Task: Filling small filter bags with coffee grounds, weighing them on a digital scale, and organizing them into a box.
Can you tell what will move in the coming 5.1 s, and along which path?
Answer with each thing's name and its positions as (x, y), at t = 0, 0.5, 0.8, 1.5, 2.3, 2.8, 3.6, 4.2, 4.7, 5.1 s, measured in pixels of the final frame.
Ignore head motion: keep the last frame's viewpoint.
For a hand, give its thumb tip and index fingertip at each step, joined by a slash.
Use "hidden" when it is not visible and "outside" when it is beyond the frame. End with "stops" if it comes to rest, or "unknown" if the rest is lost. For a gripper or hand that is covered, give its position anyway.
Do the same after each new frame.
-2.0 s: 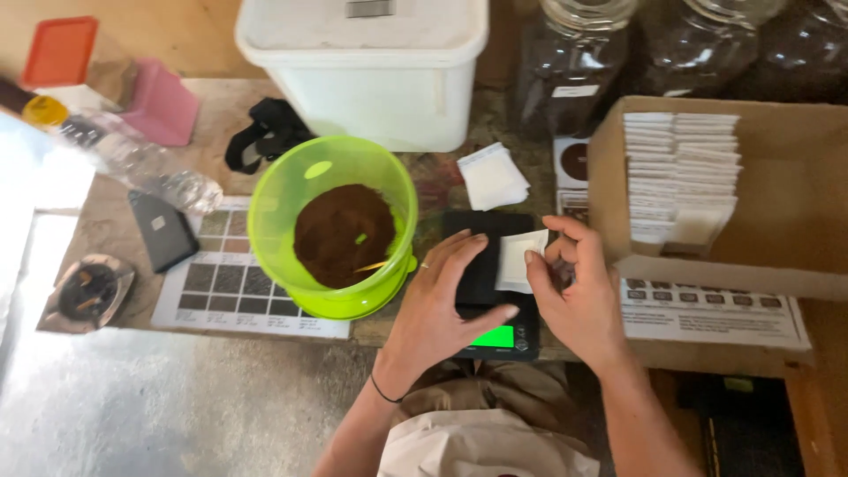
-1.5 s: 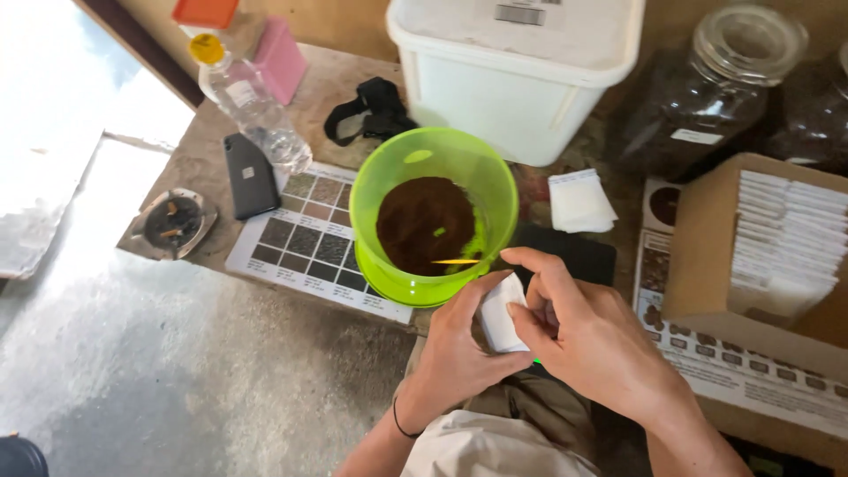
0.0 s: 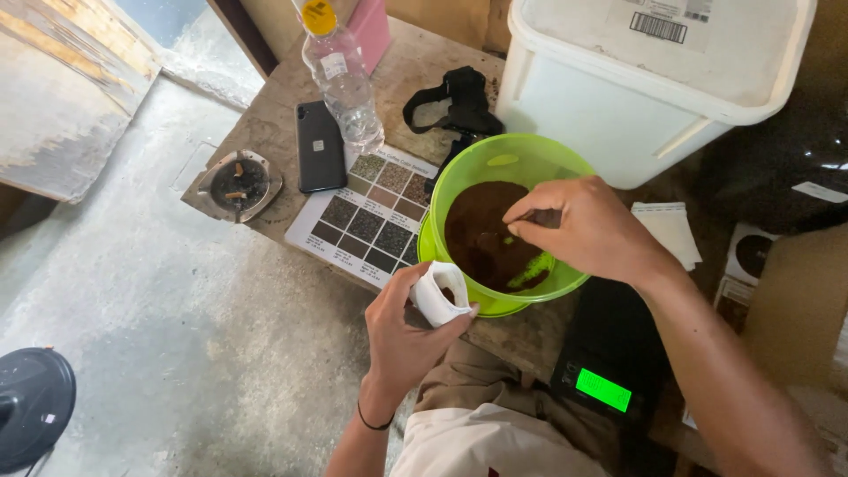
white filter bag: (443, 294) (438, 284) (447, 287) (449, 288) (448, 292) (454, 294) (558, 354) (690, 324) (681, 321) (686, 326)
small gold spoon: (517, 232) (498, 240) (474, 267) (537, 199) (495, 246) (524, 219) (532, 249) stops
left hand: (476, 310)/(430, 264) (470, 297)/(431, 261) (475, 296)/(437, 259) (480, 298)/(439, 266) (478, 301)/(435, 265) (487, 302)/(440, 262) (569, 354)/(537, 323) (612, 343)/(610, 307) (632, 329)/(646, 299) (625, 322)/(636, 284)
right hand: (515, 221)/(508, 218) (551, 220)/(534, 231) (486, 245)/(476, 260) (561, 203)/(556, 199) (539, 204)/(519, 226) (536, 206)/(533, 211) (558, 345)/(559, 291) (688, 320)/(708, 287) (683, 322)/(714, 302) (739, 331)/(736, 321)

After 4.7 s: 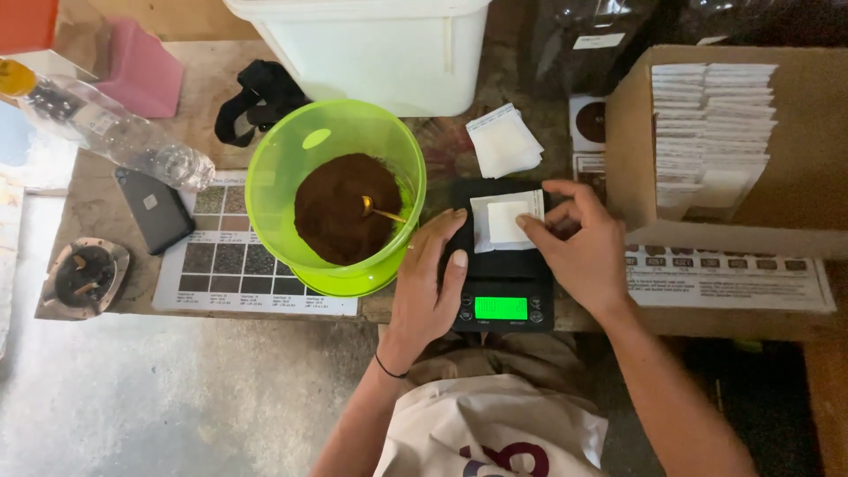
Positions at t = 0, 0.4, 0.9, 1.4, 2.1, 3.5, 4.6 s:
white filter bag: (507, 220) (513, 223) (513, 223) (523, 223) (468, 264) (272, 319) (267, 312)
small gold spoon: (382, 212) (382, 212) (382, 212) (382, 212) (382, 212) (370, 196) (346, 183)
left hand: (458, 249)/(464, 215) (453, 246)/(455, 205) (457, 244)/(452, 203) (487, 250)/(484, 230) (498, 306)/(456, 225) (331, 315)/(282, 299) (323, 304)/(273, 288)
right hand: (527, 218)/(547, 187) (576, 204)/(574, 195) (579, 209)/(569, 196) (566, 216)/(566, 200) (478, 273)/(456, 222) (365, 203)/(367, 195) (327, 163)/(333, 170)

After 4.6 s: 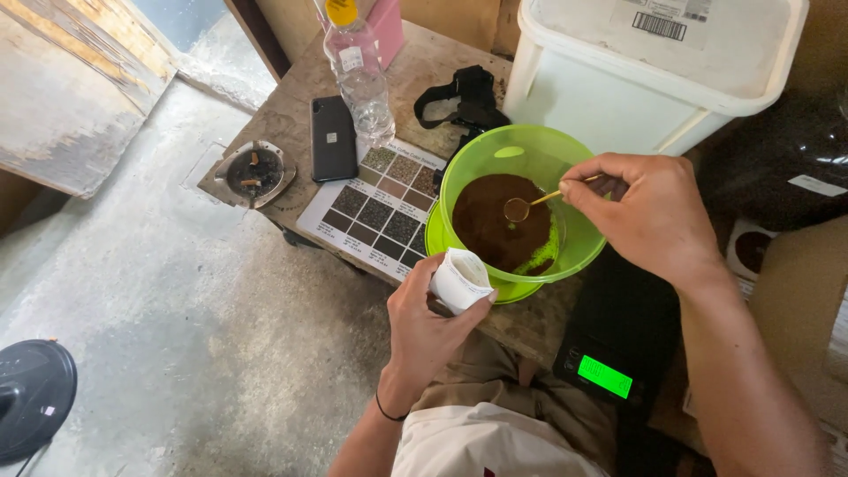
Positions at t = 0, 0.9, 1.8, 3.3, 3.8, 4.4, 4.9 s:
white filter bag: (461, 281) (463, 281) (508, 313) (671, 304) (675, 304) (675, 304) (687, 313)
small gold spoon: (537, 201) (520, 233) (537, 241) stops
left hand: (491, 296)/(454, 261) (491, 296)/(456, 262) (535, 330)/(497, 286) (623, 301)/(635, 274) (616, 296)/(629, 270) (642, 308)/(636, 295) (675, 352)/(676, 291)
right hand: (567, 183)/(565, 191) (561, 220)/(557, 211) (574, 220)/(580, 235) (709, 306)/(718, 296) (726, 312)/(723, 306) (723, 308)/(725, 301) (712, 311)/(738, 288)

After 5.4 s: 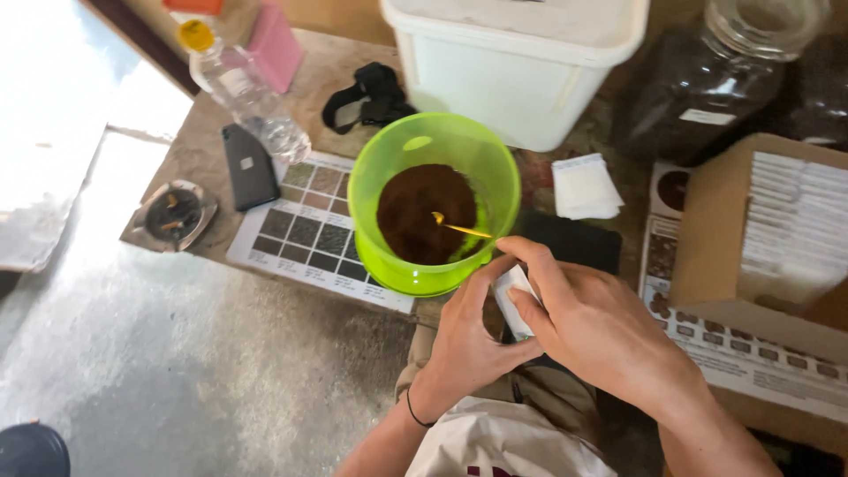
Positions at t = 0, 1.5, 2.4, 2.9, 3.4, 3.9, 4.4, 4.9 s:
white filter bag: (517, 299) (369, 282) (382, 286) (464, 310) (565, 289) (597, 261) stops
small gold spoon: (460, 228) (440, 187) (447, 203) (463, 222) stops
left hand: (545, 329)/(514, 258) (404, 291)/(356, 263) (416, 298)/(374, 270) (496, 329)/(457, 288) (586, 328)/(545, 252) (552, 266)/(565, 251) (543, 264)/(553, 237) (538, 262)/(544, 244)
right hand: (520, 299)/(504, 243) (450, 172)/(440, 171) (448, 209)/(439, 196) (494, 218)/(529, 234) (578, 285)/(568, 225) (614, 263)/(634, 222) (644, 258)/(652, 238) (654, 261)/(654, 241)

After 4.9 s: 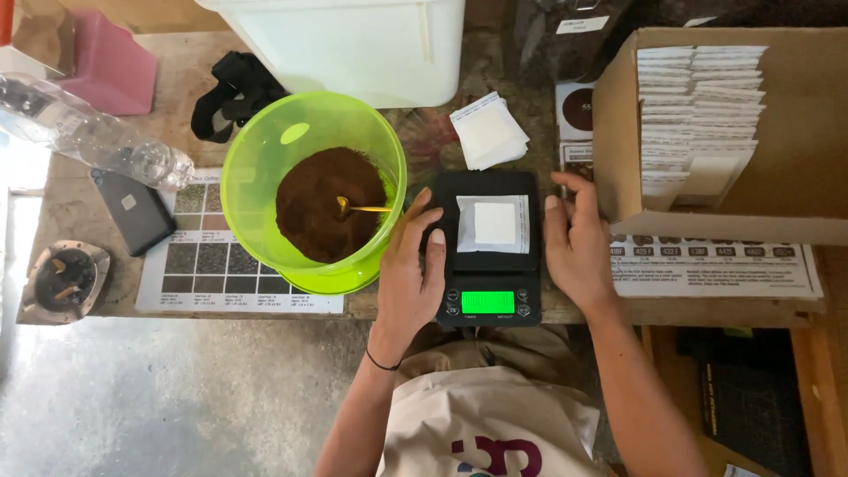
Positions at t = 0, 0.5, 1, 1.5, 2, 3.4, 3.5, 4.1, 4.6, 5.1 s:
white filter bag: (493, 223) (510, 224) (526, 233) (560, 216) (587, 168) (782, 148) (755, 160) (716, 178) (729, 174) (715, 181)
left hand: (438, 233)/(442, 211) (475, 247)/(474, 231) (486, 228)/(486, 188) (562, 235)/(550, 139) (588, 184)/(567, 171) (712, 139)/(725, 110) (699, 142)/(718, 123) (685, 145)/(714, 128) (681, 150)/(713, 135) (693, 154)/(719, 137)
right hand: (559, 197)/(556, 176) (551, 202)/(552, 180) (522, 241)/(508, 183) (563, 213)/(540, 130) (628, 158)/(645, 86) (794, 154)/(791, 111) (770, 161)/(761, 133) (732, 200)/(728, 168) (744, 188)/(745, 158) (737, 142)/(775, 151)

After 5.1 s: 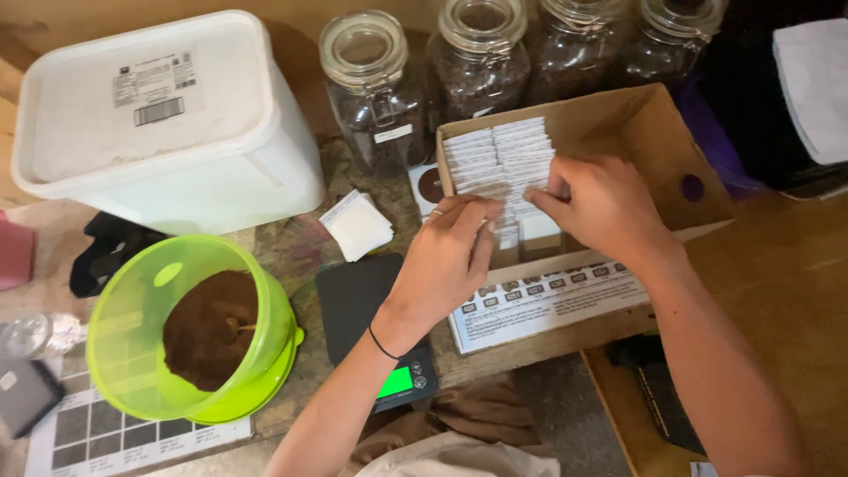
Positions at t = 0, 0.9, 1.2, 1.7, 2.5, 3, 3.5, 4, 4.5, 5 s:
white filter bag: (355, 224) (351, 219) (355, 218) (355, 220) (358, 218) (333, 211) (336, 219) stops
left hand: (484, 225)/(498, 209) (328, 230)/(316, 209) (336, 235)/(320, 205) (331, 230)/(324, 213) (321, 218)/(332, 220) (311, 217)/(324, 217) (325, 222)/(334, 220) (327, 221)/(334, 221) (322, 220)/(335, 222) (319, 219)/(333, 224)
right hand: (531, 201)/(561, 202) (350, 235)/(368, 205) (354, 240)/(372, 206) (359, 234)/(372, 207) (380, 191)/(370, 182) (340, 221)/(324, 206) (348, 223)/(331, 211) (344, 226)/(326, 215) stops

